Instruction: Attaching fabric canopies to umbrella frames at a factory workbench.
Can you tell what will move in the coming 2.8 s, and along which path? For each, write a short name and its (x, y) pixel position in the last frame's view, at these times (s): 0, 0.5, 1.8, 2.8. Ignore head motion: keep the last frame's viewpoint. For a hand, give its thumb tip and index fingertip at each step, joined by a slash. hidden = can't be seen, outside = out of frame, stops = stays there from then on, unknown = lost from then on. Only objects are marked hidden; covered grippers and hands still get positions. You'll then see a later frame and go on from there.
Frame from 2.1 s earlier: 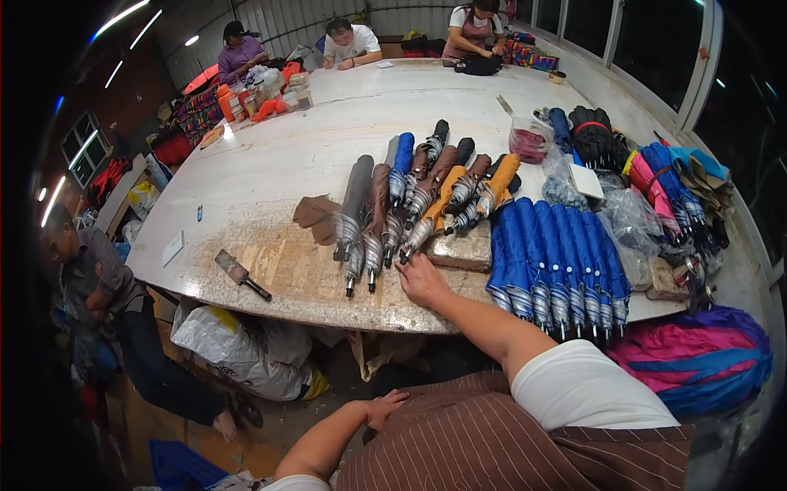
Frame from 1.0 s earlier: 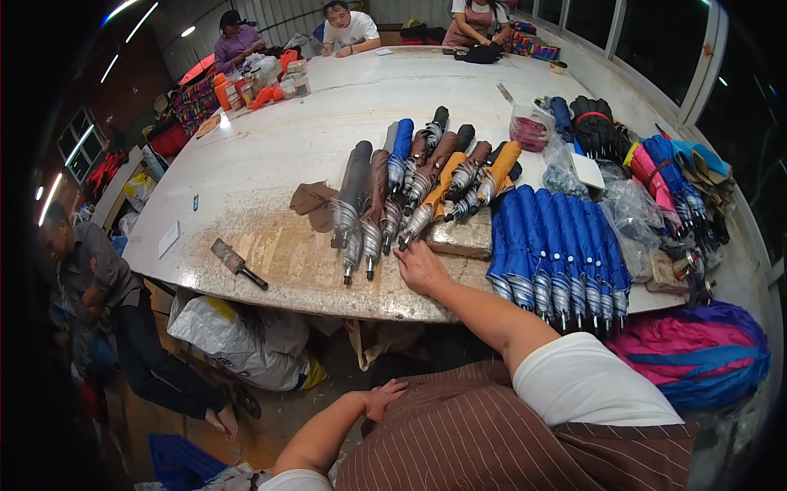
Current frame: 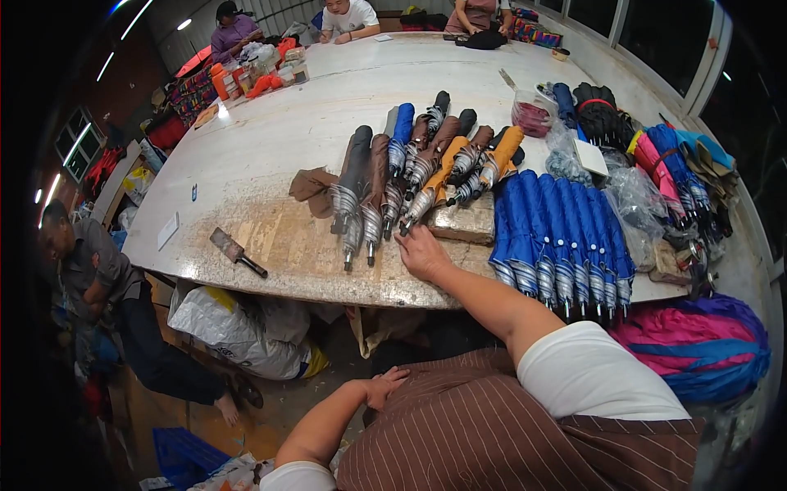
right hand: (404, 248)/(401, 236) (404, 247)/(401, 237) (405, 245)/(402, 237) (684, 264)/(680, 265)

